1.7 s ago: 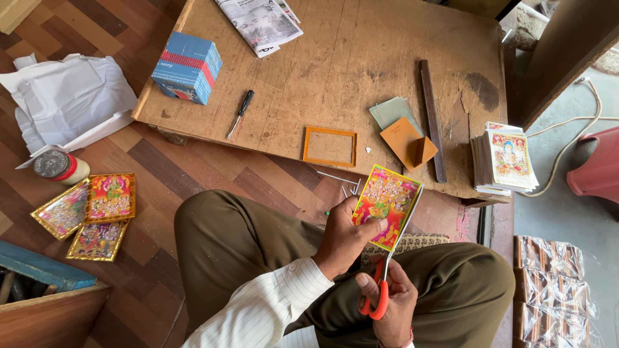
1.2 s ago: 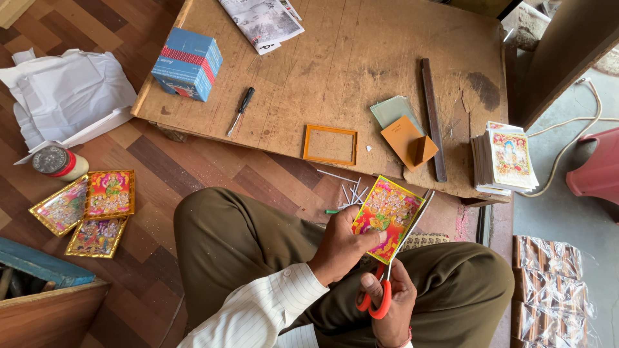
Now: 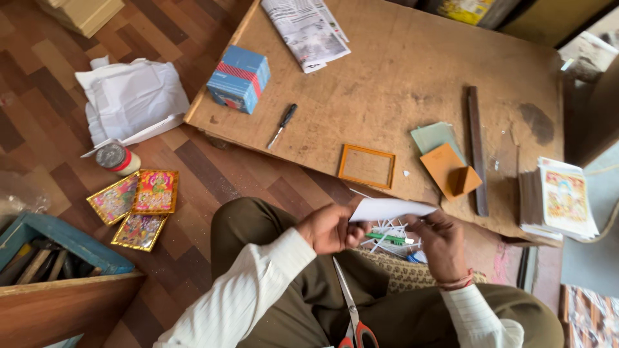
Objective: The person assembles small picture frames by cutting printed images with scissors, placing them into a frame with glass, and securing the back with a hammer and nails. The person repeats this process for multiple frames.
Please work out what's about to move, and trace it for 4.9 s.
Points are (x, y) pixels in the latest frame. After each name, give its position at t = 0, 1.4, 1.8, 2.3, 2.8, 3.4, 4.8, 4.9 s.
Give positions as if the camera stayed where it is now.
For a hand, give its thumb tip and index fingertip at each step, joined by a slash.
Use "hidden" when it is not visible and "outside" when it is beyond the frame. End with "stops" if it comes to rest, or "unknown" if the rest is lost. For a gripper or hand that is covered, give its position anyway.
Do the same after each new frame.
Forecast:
pink and green deity print: (392, 209) (365, 162) (365, 161) (364, 162) (364, 162) (364, 162) hidden hidden
orange frame backing with stand: (450, 171) (450, 171) (447, 164) (456, 182) (431, 165) (420, 164) (368, 167) (369, 169)
left hand: (358, 210)/(369, 214) (343, 168)/(346, 153) (342, 161)/(343, 149) (339, 146)/(335, 145) (349, 147)/(345, 144) (339, 148)/(337, 149) (338, 159)/(338, 155) (339, 157)/(338, 153)
right hand: (408, 218)/(408, 203) (385, 176)/(385, 167) (435, 167)/(457, 153) (476, 175)/(485, 172) (432, 176)/(455, 148) (431, 154)/(440, 144) (379, 154)/(389, 143) (395, 151)/(403, 144)

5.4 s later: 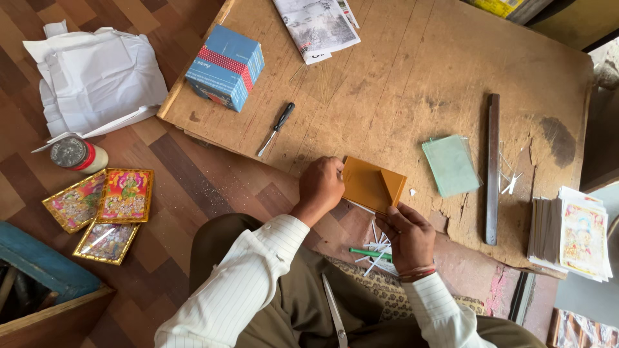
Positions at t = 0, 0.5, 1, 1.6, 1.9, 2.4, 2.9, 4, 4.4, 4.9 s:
pink and green deity print: hidden hidden hidden hidden hidden hidden (386, 221) (369, 234) (369, 245) (346, 184)
small orange-gold picture frame: (372, 185) (380, 208) (381, 226) (379, 222) (377, 224) (378, 214) (385, 220) (369, 233) (369, 244) (347, 183)
orange frame backing with stand: (372, 185) (383, 211) (384, 231) (381, 227) (379, 228) (379, 217) hidden hidden hidden hidden
left hand: (338, 173)/(340, 168) (364, 194)/(368, 191) (366, 212)/(369, 209) (367, 214)/(369, 207) (369, 217)/(371, 210) (361, 206)/(366, 204) (358, 212)/(370, 183) (363, 200)/(364, 206) (371, 212)/(372, 214) (332, 186)/(336, 183)
right hand: (394, 210)/(391, 203) (419, 241)/(409, 230) (415, 257)/(407, 242) (416, 249)/(404, 238) (406, 244)/(396, 233) (394, 247)/(389, 232) (418, 239)/(416, 222) (402, 234)/(394, 229) (401, 234)/(396, 234) (413, 221)/(399, 215)

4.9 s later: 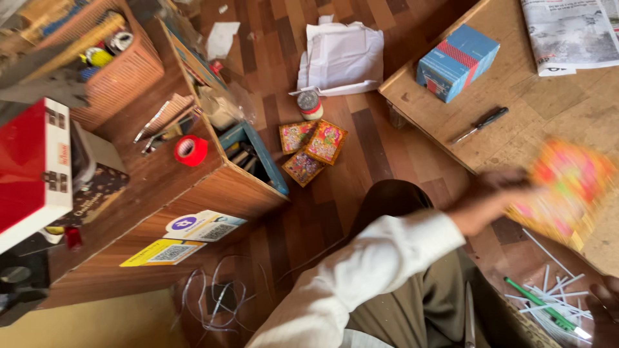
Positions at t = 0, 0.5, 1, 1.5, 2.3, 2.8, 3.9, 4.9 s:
orange-handled scissors: (470, 324) (470, 324) (470, 324) (470, 324) (470, 324) outside outside outside
pink and green deity print: (561, 191) (300, 133) (309, 141) (318, 150) stops
small orange-gold picture frame: (561, 191) (300, 133) (309, 141) (318, 150) stops
yellow deity print with blue halo: outside outside outside outside outside (538, 233) (594, 245) outside
left hand: (542, 187)/(542, 190) (293, 120)/(292, 118) (309, 129)/(303, 123) (472, 159)/(472, 146) (563, 251)/(567, 240) (558, 246)/(560, 246) outside outside

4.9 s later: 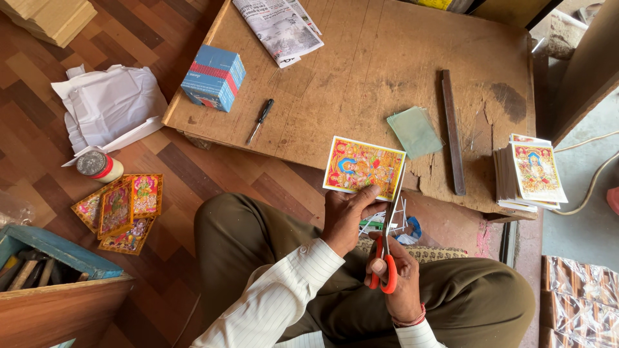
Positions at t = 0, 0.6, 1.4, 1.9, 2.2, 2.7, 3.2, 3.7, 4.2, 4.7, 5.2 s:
orange-handled scissors: (385, 238) (385, 238) (386, 235) (394, 234) (393, 233) (396, 237) (384, 239) (385, 240) (387, 238) (388, 238) (399, 237)
yellow deity print with blue halo: (364, 168) (366, 168) (368, 167) (378, 176) (378, 177) (382, 174) (379, 163) (380, 164) (384, 164) (384, 164) (395, 179)
left hand: (373, 188)/(375, 179) (375, 187)/(377, 179) (378, 186)/(381, 179) (385, 196)/(386, 184) (384, 197)/(387, 187) (366, 179)/(368, 179) (375, 181)/(378, 174) (377, 181)/(380, 174) (379, 182)/(382, 174) (381, 182)/(385, 173) (388, 196)/(396, 191)
right hand: (374, 259)/(371, 235) (371, 261)/(372, 235) (368, 259)/(373, 234) (374, 258)/(378, 233) (372, 256)/(378, 234) (388, 264)/(376, 238) (377, 270)/(368, 240) (373, 265)/(371, 239) (371, 265)/(372, 239) (369, 265)/(374, 239) (379, 263)/(381, 238)

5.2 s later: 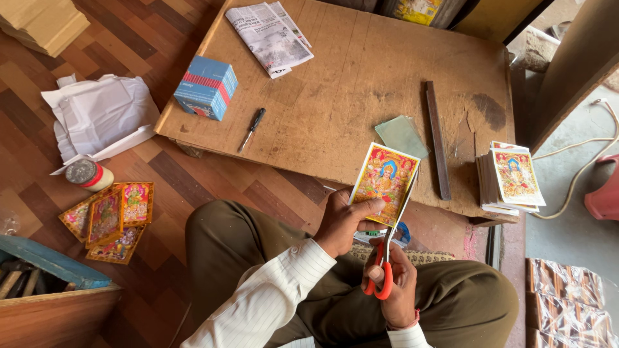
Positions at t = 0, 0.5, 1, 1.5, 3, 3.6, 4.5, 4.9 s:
orange-handled scissors: (389, 240) (388, 236) (392, 239) (401, 241) (380, 243) (384, 243) (386, 240) (391, 243)
yellow deity print with blue halo: (384, 184) (384, 183) (390, 194) (394, 195) (365, 175) (371, 176) (374, 175) (384, 182)
left hand: (378, 200)/(385, 196) (378, 200)/(384, 195) (381, 210)/(387, 201) (384, 213)/(389, 202) (372, 189)/(376, 181) (378, 191)/(380, 183) (381, 189)/(384, 183) (389, 198)/(389, 184)

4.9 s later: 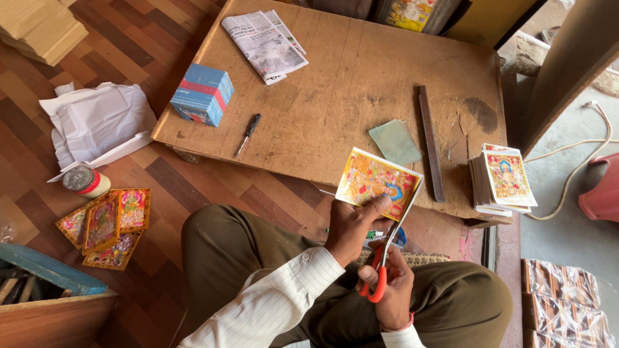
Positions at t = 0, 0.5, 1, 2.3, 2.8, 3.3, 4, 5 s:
orange-handled scissors: (387, 245) (389, 244) (428, 243) (378, 246) (379, 247) (384, 246) (390, 244) (397, 249)
yellow deity print with blue halo: (378, 185) (377, 189) (388, 223) (376, 175) (377, 177) (382, 177) (389, 193) (390, 210)
left hand: (383, 199)/(384, 187) (383, 203)/(384, 192) (376, 235)/(379, 231) (370, 192)/(374, 185) (372, 195)/(377, 187) (376, 194)/(381, 187) (381, 212)/(389, 203) (381, 228)/(388, 224)
right hand: (360, 267)/(370, 245) (362, 263)/(371, 246) (394, 251)/(407, 236) (362, 269)/(362, 249) (358, 269)/(363, 251) (358, 269)/(368, 250) (365, 266)/(371, 247) (372, 262)/(378, 246)

